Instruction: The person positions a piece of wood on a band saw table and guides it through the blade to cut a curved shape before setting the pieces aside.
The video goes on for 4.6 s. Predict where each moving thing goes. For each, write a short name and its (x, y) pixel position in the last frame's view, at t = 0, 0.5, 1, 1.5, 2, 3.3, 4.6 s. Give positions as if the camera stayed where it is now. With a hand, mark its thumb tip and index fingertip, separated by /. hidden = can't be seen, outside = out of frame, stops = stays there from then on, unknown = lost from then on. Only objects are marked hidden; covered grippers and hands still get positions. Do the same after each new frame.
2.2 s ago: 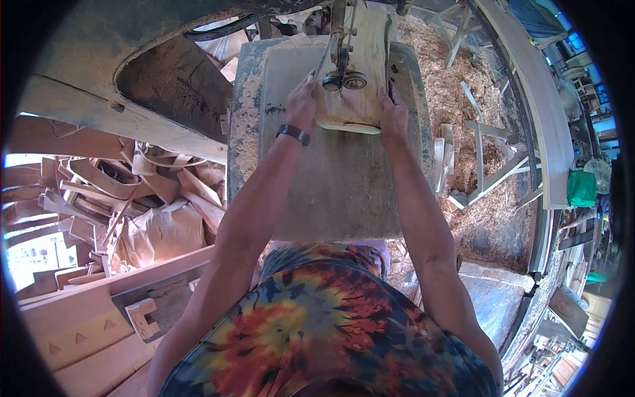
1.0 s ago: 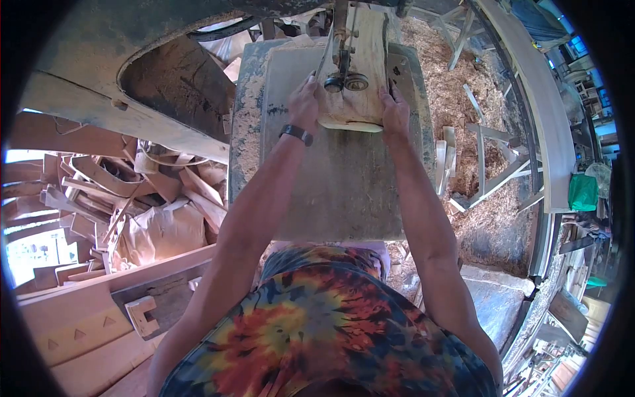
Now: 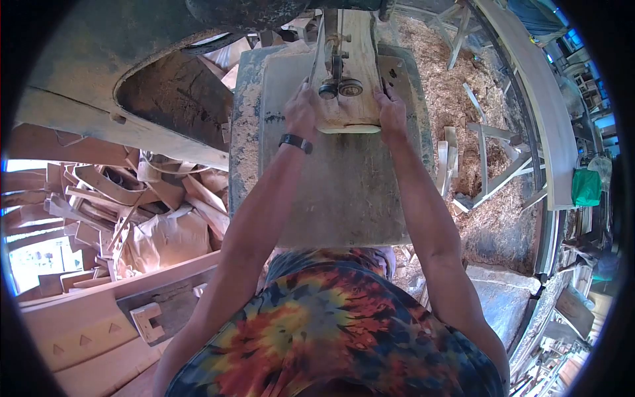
right hand: (376, 85)/(377, 78) (375, 85)/(376, 76) (374, 83)/(375, 74) (373, 82)/(373, 73) (373, 79)/(373, 71) (371, 76)/(371, 69) (369, 74)/(372, 64)

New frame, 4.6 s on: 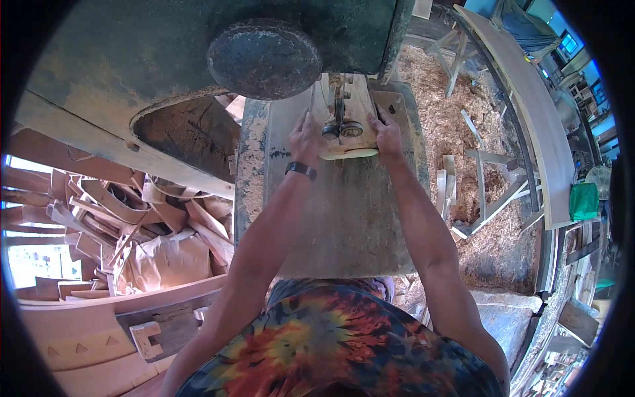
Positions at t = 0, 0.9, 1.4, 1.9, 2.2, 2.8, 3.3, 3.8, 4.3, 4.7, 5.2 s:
wood slab with bark edge: (355, 107) (361, 112) (354, 107) (362, 108) (370, 117) (393, 161) stops
curved cut wood piece: hidden (309, 130) (281, 140) (254, 179) (250, 196) (255, 207) (459, 211) (446, 277) (436, 260) (424, 204) (405, 134)
left hand: (309, 111)/(308, 105) (284, 113)/(287, 101) (247, 175)/(251, 153) (252, 251)/(248, 223) (262, 282)/(256, 252) (260, 329)/(252, 289) (399, 341)/(410, 306) (413, 253)/(385, 230) (398, 270)/(392, 256) (381, 279)/(375, 271) (408, 272)/(400, 263)
right hand: (369, 112)/(372, 102) (368, 102)/(370, 91) (371, 102)/(370, 91) (382, 106)/(373, 89) (395, 117)/(387, 99) (427, 188)/(423, 164) (445, 339)/(435, 297) (447, 293)/(443, 293) (448, 267)/(446, 269) (443, 210)/(446, 212) (462, 140)/(464, 133)

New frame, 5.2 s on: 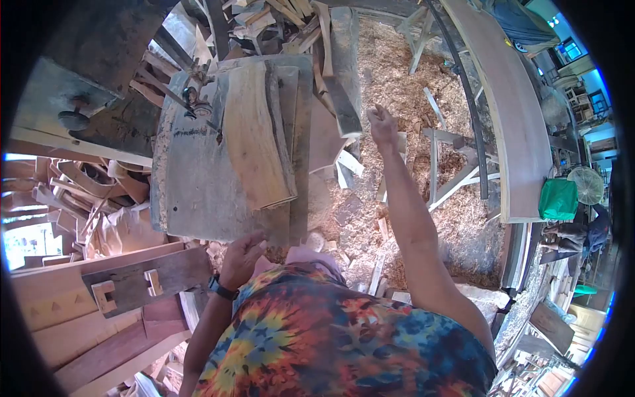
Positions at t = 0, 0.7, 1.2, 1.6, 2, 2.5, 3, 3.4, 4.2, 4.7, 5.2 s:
wood slab with bark edge: (257, 133) (257, 133) (256, 142) (253, 199) (253, 197) (259, 216) (213, 222) (204, 211) (206, 200) stops
curved cut wood piece: (342, 107) (380, 115) stops
left hand: (263, 242)/(263, 232) (259, 207)/(249, 195) (273, 211)/(263, 191) (264, 312)/(244, 254) (266, 314)/(247, 266) (246, 286)/(243, 269) (211, 270)/(212, 245) (191, 246)/(189, 223) (188, 238)/(192, 215) (187, 237)/(189, 215) (190, 236)/(187, 213)
right hand: (367, 108)/(376, 101) (298, 167)/(303, 152) (279, 173)/(288, 153) (318, 238)/(312, 205) (320, 248)/(314, 213) (291, 291)/(308, 240) (231, 284)/(251, 247) (215, 262)/(234, 232) (219, 251)/(235, 223) stops

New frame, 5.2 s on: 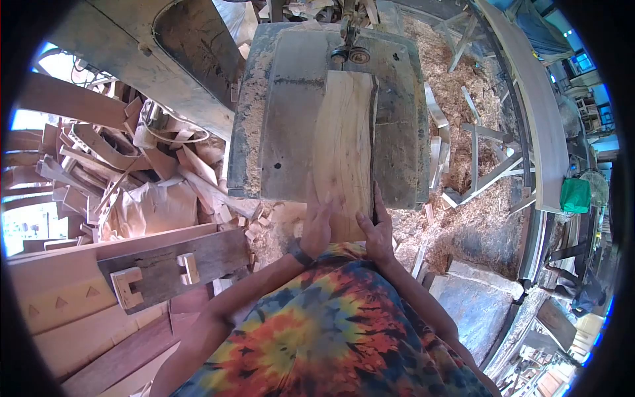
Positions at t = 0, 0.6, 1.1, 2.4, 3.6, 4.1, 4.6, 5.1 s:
wood slab with bark edge: (344, 152) (344, 152) (344, 151) (345, 146) (346, 142) stops
left hand: (329, 193)/(311, 168) (329, 193)/(311, 170) (327, 192)/(312, 169) (326, 184)/(312, 162) (325, 180)/(312, 163) (336, 183)/(317, 162) (333, 180)/(319, 159) (335, 175)/(321, 157)
right hand: (358, 212)/(375, 182) (360, 210)/(374, 182) (359, 210)/(373, 180) (359, 206)/(374, 175) (359, 199)/(374, 170) (367, 199)/(379, 170) (367, 195)/(379, 168) (369, 193)/(380, 165)

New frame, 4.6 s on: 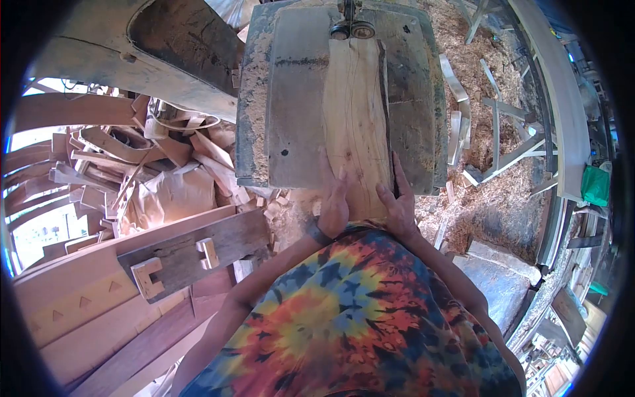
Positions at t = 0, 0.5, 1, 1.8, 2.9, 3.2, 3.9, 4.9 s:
wood slab with bark edge: (357, 125) (356, 124) (356, 121) (356, 119) (355, 116) (355, 116) (357, 114) (363, 110)
left hand: (340, 168)/(326, 145) (341, 165)/(327, 143) (343, 163)/(327, 142) (341, 161)/(324, 140) (341, 155)/(324, 135) (341, 153)/(324, 132) (348, 153)/(331, 133) (357, 149)/(336, 131)
right hand: (378, 183)/(392, 152) (380, 181)/(392, 149) (378, 179)/(391, 148) (377, 177)/(392, 144) (376, 170)/(391, 139) (376, 170)/(391, 139) (382, 169)/(394, 138) (393, 160)/(401, 132)

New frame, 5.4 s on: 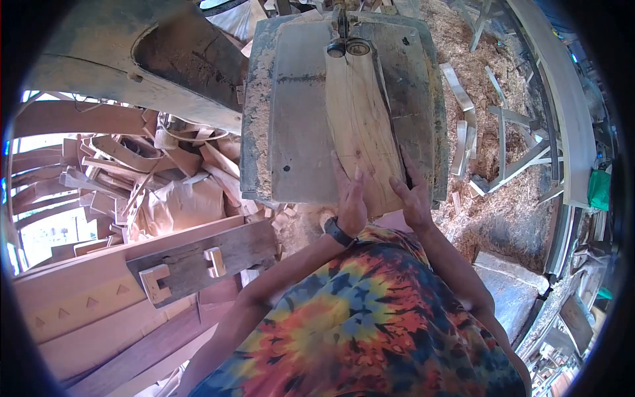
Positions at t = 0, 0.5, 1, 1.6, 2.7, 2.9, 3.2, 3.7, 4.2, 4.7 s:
left hand: (357, 168)/(337, 151) (360, 165)/(336, 148) (362, 162)/(338, 147) (370, 168)/(344, 151) (371, 161)/(344, 147) (371, 161)/(344, 146) unknown
right hand: (391, 175)/(401, 146) (394, 172)/(403, 142) (398, 167)/(405, 138) (401, 173)/(407, 142) (401, 169)/(407, 137) (401, 168)/(406, 137) (401, 166)/(407, 134) (404, 165)/(408, 134) stops

